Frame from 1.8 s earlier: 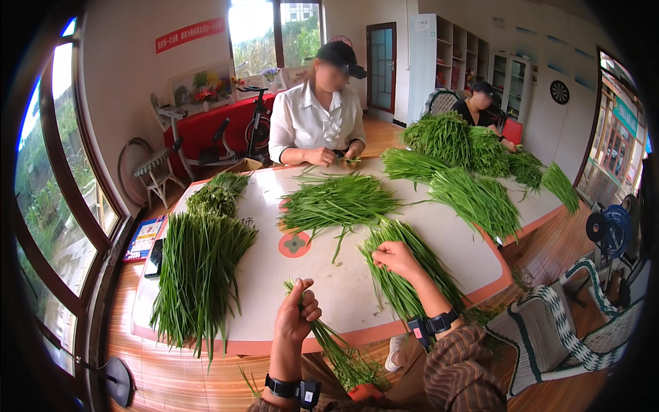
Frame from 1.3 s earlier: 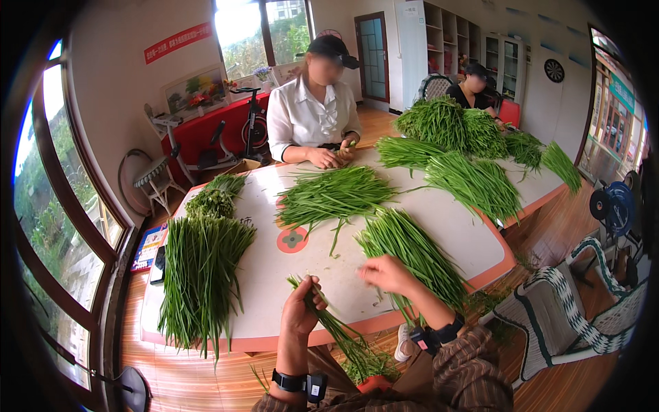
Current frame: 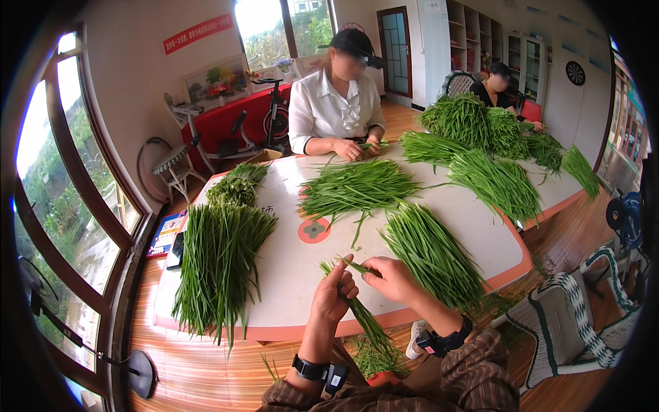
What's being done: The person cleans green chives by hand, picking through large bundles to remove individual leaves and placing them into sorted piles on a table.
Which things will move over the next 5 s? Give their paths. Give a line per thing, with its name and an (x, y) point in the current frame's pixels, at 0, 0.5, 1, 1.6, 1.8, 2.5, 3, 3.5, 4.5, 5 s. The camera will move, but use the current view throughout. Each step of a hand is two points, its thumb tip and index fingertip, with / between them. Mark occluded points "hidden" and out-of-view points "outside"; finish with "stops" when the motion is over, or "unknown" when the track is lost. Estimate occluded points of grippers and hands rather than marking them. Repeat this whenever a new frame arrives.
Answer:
bunch of green chives: (359, 312) (356, 310) (349, 312) (353, 316) (345, 313) (345, 320) (357, 318) (356, 317) (358, 319) (359, 339)
left hand: (339, 263)/(351, 258) (332, 264)/(343, 263) (324, 266)/(336, 259) (335, 270)/(347, 269) (313, 267)/(325, 265) (327, 275)/(335, 267) (339, 269)/(351, 272) (334, 271)/(345, 269) (352, 283)/(363, 285) (365, 294)/(373, 296)
right hand: (366, 276)/(366, 269) (364, 278)/(362, 284) (377, 268)/(372, 273) (366, 291)/(373, 292) (379, 287)/(383, 288) (398, 250)/(398, 250) (380, 295)/(381, 294) (396, 248)/(405, 243) (388, 286)/(387, 280) (372, 269)/(372, 267)

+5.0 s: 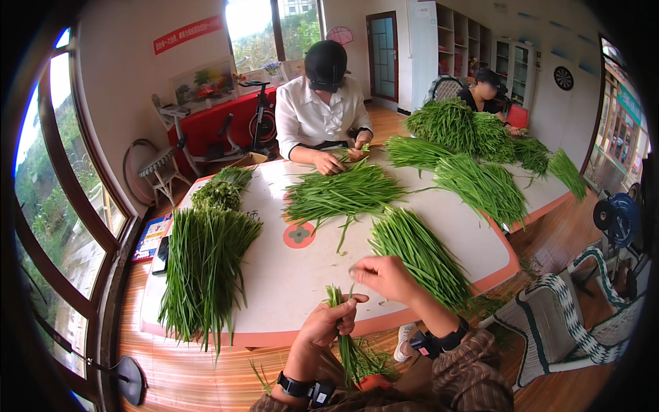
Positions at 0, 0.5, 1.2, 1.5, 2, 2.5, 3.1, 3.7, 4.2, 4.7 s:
bunch of green chives: (347, 344) (350, 338) (348, 321) (346, 319) (347, 317) (349, 314) (308, 297) (333, 323) (345, 326) (346, 325)
left hand: (351, 299)/(360, 300) (343, 292)/(351, 290) (335, 277)/(339, 268) (324, 271)/(330, 266) (326, 269)/(335, 264) (337, 269)/(342, 263) (263, 261)/(275, 264) (314, 275)/(322, 272) (332, 282)/(338, 274) (333, 280)/(338, 273)
right hand: (358, 274)/(358, 272) (387, 243)/(395, 241) (362, 270)/(362, 267) (358, 273)/(358, 270) (359, 268)/(359, 265) (352, 275)/(351, 271) (374, 279)/(376, 275) (378, 254)/(382, 254) (375, 255)/(377, 254) (372, 260)/(375, 259)

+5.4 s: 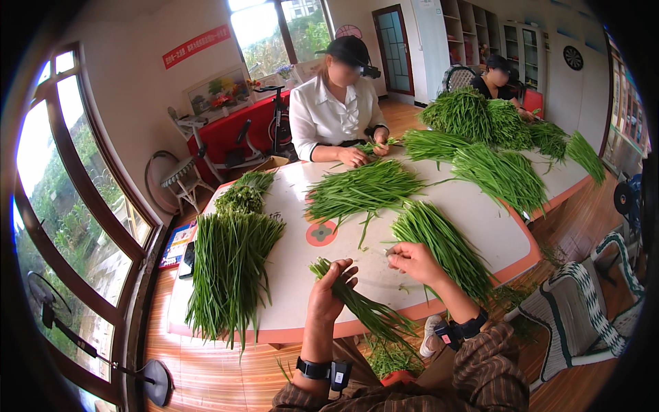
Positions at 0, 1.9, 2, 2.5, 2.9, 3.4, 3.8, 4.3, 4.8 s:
bunch of green chives: (358, 305) (366, 321) (376, 316) (370, 314) (366, 318) (348, 307) (365, 324) (371, 316) (331, 303)
left hand: (334, 263)/(342, 262) (354, 273)/(361, 267) (357, 268)/(364, 264) (351, 268)/(361, 264) (347, 269)/(358, 267) (324, 267)/(334, 266) (345, 272)/(355, 269) (360, 269)/(367, 261) (293, 264)/(301, 266)
right hand: (389, 259)/(386, 257) (397, 262)/(400, 260) (390, 273)/(393, 268) (383, 281)/(382, 280) (387, 276)/(381, 283) (399, 270)/(401, 273) (410, 234)/(416, 232) (387, 262)/(386, 262) (415, 246)/(420, 248)

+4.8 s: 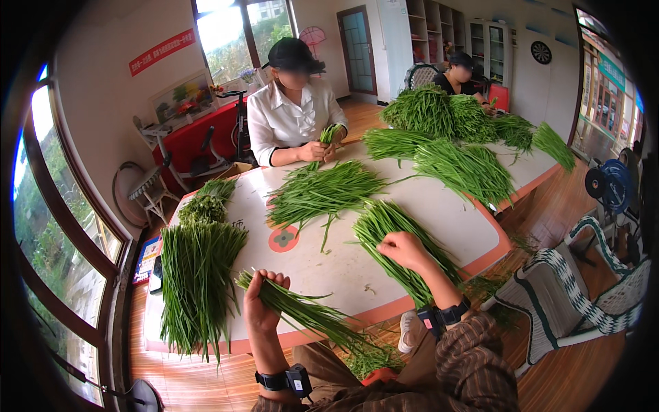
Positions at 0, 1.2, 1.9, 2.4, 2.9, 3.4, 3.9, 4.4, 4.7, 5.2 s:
bunch of green chives: (299, 308) (342, 327) (342, 327) (338, 314) (322, 310) (302, 305) (314, 325) (340, 317) (342, 315) (296, 309)
left hand: (257, 272)/(265, 273) (325, 284)/(333, 283) (326, 283)/(333, 282) (326, 271)/(330, 265) (293, 268)/(300, 265) (255, 270)/(261, 269) (283, 276)/(291, 269) (313, 273)/(322, 268) (317, 273)/(327, 269) (257, 273)/(269, 271)
right hand: (380, 246)/(385, 247) (354, 251)/(357, 246) (357, 232)/(357, 229) (338, 256)/(338, 257) (337, 273)/(341, 274) (363, 268)/(366, 274) (373, 249)/(376, 248) (357, 268)/(358, 262) (352, 286)/(353, 279) (372, 265)/(376, 264)

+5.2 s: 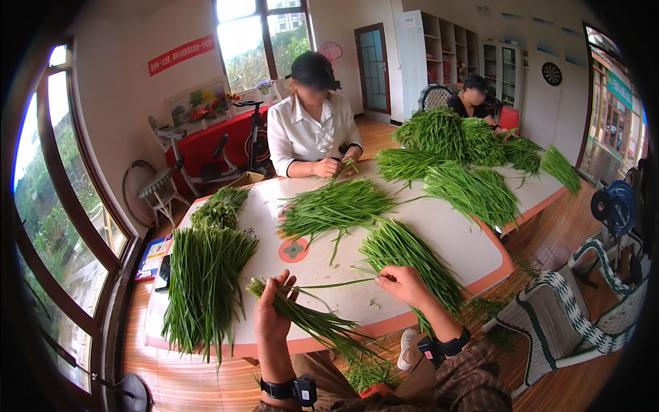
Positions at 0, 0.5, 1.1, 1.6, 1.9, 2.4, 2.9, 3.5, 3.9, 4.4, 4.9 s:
bunch of green chives: (303, 317) (305, 337) (348, 334) (348, 327) (344, 334) (342, 345) (335, 344) (243, 357) (159, 291) (175, 279) hidden
left hand: (268, 280)/(279, 279) (278, 289)/(288, 277) (331, 290)/(337, 284) (334, 285)/(344, 283) (338, 289)/(345, 292) (342, 298)/(351, 305) (336, 301)/(343, 308) (226, 307)/(236, 307) (157, 244)/(156, 251) (199, 228)/(179, 233) (188, 224)/(174, 229)
right hand: (378, 280)/(382, 279) (381, 285)/(383, 279) (361, 293)/(363, 290) (353, 310)/(360, 310) (363, 295)/(366, 292) (364, 294)/(363, 287) (393, 285)/(390, 293) (366, 314)/(368, 312) (366, 317)/(369, 315) stops

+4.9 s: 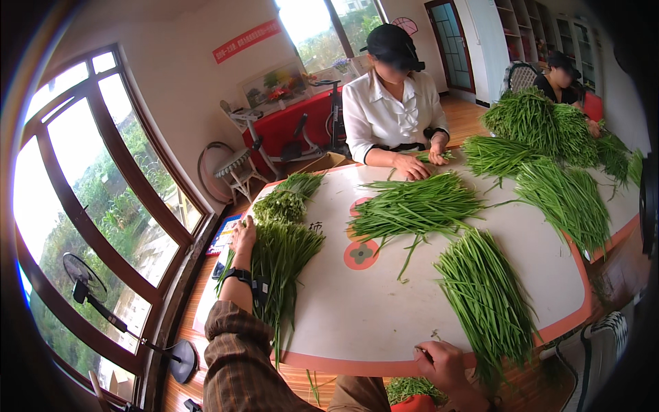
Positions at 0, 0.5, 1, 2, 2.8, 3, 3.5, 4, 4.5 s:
a few thin green chive stalks: hidden hidden hidden hidden (406, 329) (390, 335) (385, 343) (372, 326) (363, 345)
left hand: (251, 215)/(238, 219) (240, 217)/(230, 214) (325, 294)/(319, 267) (413, 356)/(420, 347) (403, 320)/(417, 313) (387, 318)/(400, 317) (389, 325)/(401, 318) (365, 303)/(376, 305) (358, 311)/(371, 306)
right hand: (418, 352)/(422, 348) (420, 350)/(424, 347) (423, 347)/(426, 344) (493, 275)/(497, 273) (425, 340)/(430, 335) (443, 314)/(450, 309) (443, 295)/(446, 290) (453, 308)/(456, 305) (443, 304)/(453, 301)

